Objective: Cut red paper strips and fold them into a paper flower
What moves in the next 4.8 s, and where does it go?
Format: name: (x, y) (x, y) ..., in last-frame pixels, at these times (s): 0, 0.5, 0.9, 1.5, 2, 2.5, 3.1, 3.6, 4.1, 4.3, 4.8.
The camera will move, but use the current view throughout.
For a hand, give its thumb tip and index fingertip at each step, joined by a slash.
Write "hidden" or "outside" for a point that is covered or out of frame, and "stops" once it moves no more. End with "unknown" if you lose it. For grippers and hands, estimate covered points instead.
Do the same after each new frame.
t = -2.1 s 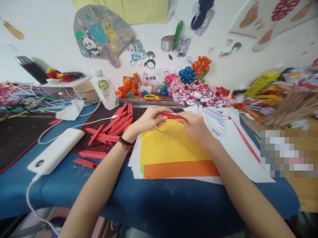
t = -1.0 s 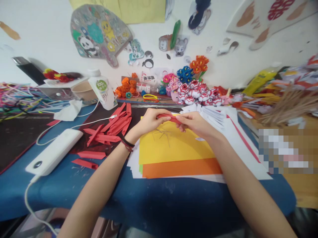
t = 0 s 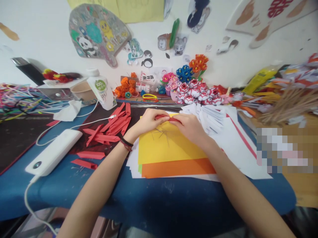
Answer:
bundle of folded red and white paper strips: (169, 118) (172, 119) (172, 119) (176, 121) (174, 121) (177, 111) (176, 110) (175, 112) (176, 111) (176, 111) (171, 113)
thin metal wire: hidden hidden hidden hidden hidden hidden hidden (170, 132) (168, 128) (167, 120) (169, 117)
left hand: (170, 118)/(171, 118) (170, 121)/(167, 116) (169, 120)/(164, 119) (172, 120)/(170, 122) (168, 119)/(167, 122) (168, 116)/(169, 114) (170, 135)/(168, 135) (168, 130)/(171, 133) (166, 127)/(170, 127) (167, 121)/(168, 120) (170, 118)/(168, 120)
right hand: (171, 120)/(171, 123) (172, 120)/(173, 125) (172, 121)/(176, 127) (174, 122)/(176, 129) (171, 121)/(176, 128) (179, 113)/(178, 119) (180, 114)/(179, 119) (179, 114)/(179, 120) (179, 114)/(180, 120) (179, 113)/(179, 120) (172, 115)/(175, 123)

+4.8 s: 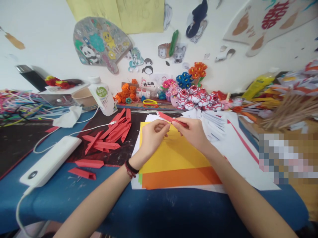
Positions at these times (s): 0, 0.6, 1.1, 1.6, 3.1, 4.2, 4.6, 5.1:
left hand: (171, 125)/(169, 127) (172, 125)/(170, 125) (173, 123)/(169, 127) (174, 123)/(172, 121) (175, 126)/(174, 123) (171, 126)/(174, 120) (153, 114)/(169, 117) (155, 115)/(167, 119)
right hand: (173, 122)/(176, 130) (174, 123)/(177, 131) (174, 123)/(174, 130) (176, 121)/(173, 127) (179, 124)/(176, 127) (179, 126)/(175, 127) stops

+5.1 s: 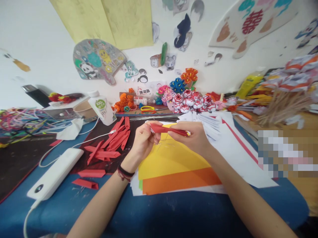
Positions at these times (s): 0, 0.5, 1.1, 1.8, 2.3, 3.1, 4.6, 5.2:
bundle of folded red and white paper strips: (167, 130) (168, 129) (168, 130) (169, 128) (168, 129) (170, 129) (168, 139) (169, 143)
left hand: (148, 123)/(161, 126) (151, 128)/(165, 126) (168, 132)/(164, 129) (172, 134)/(164, 129) (170, 134)/(163, 128) (170, 135)/(168, 133) (168, 144)/(165, 143) (169, 147)/(167, 149)
right hand: (170, 132)/(168, 133) (170, 131)/(168, 133) (170, 132)/(167, 135) (171, 131)/(169, 133) (169, 131)/(167, 131) (171, 131)/(170, 136) (168, 140)/(170, 143) (169, 145)/(174, 149)

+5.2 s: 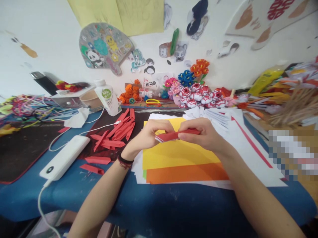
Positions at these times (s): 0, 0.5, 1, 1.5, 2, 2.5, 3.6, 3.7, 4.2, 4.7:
bundle of folded red and white paper strips: (177, 135) (173, 149) (170, 141) (171, 128) (172, 123) (172, 123) (174, 121) (174, 121) (174, 122) (172, 123)
thin metal wire: (177, 136) (172, 147) hidden hidden hidden hidden (175, 121) (175, 121) (174, 122) (173, 123)
left hand: (176, 139)/(174, 141) (172, 141)/(171, 149) (168, 138)/(165, 144) (167, 129)/(168, 131) (172, 126)/(172, 127) (175, 122)/(173, 132) (177, 125)/(174, 124) (177, 125)/(173, 124) (175, 125)/(170, 125) (175, 126)/(170, 126)
right hand: (177, 136)/(181, 141) (173, 151)/(180, 155) (171, 142)/(175, 148) (173, 129)/(176, 134) (175, 125)/(179, 132) (176, 125)/(179, 132) (177, 124)/(174, 127) (176, 124)/(174, 127) (175, 124)/(172, 127) (174, 125)/(172, 130)

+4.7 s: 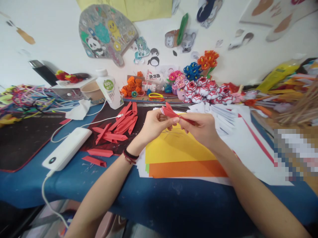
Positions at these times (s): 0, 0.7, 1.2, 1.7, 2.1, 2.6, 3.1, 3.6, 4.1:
left hand: (182, 120)/(175, 120) (181, 119)/(175, 118) (181, 120)/(175, 118) (180, 118)/(175, 118) (182, 118)/(177, 117) (181, 119)/(173, 123) (182, 119)/(176, 121) (179, 115)/(172, 111) (171, 118)/(171, 110)
right hand: (181, 120)/(178, 125) (181, 118)/(182, 130) (182, 118)/(184, 132) (182, 116)/(183, 129) (183, 116)/(183, 129) (180, 121)/(180, 130) (180, 119)/(181, 132) (178, 120)/(179, 127) (183, 117)/(180, 113)

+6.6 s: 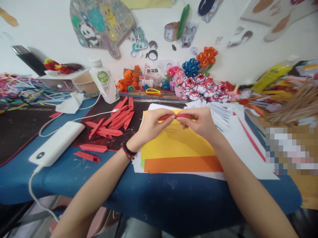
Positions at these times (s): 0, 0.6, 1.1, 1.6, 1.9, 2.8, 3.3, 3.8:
left hand: (175, 117)/(176, 118) (174, 117)/(174, 116) (174, 113)/(175, 112) (174, 114)/(178, 114) (173, 114)/(177, 115) (174, 113)/(176, 112) (176, 114)/(175, 110) (172, 111)/(172, 109)
right hand: (178, 119)/(176, 119) (177, 117)/(176, 113) (175, 116)/(175, 115) (177, 116)/(175, 116) (177, 116)/(176, 118) (177, 113)/(175, 117) (178, 110)/(179, 112) (181, 108)/(177, 113)

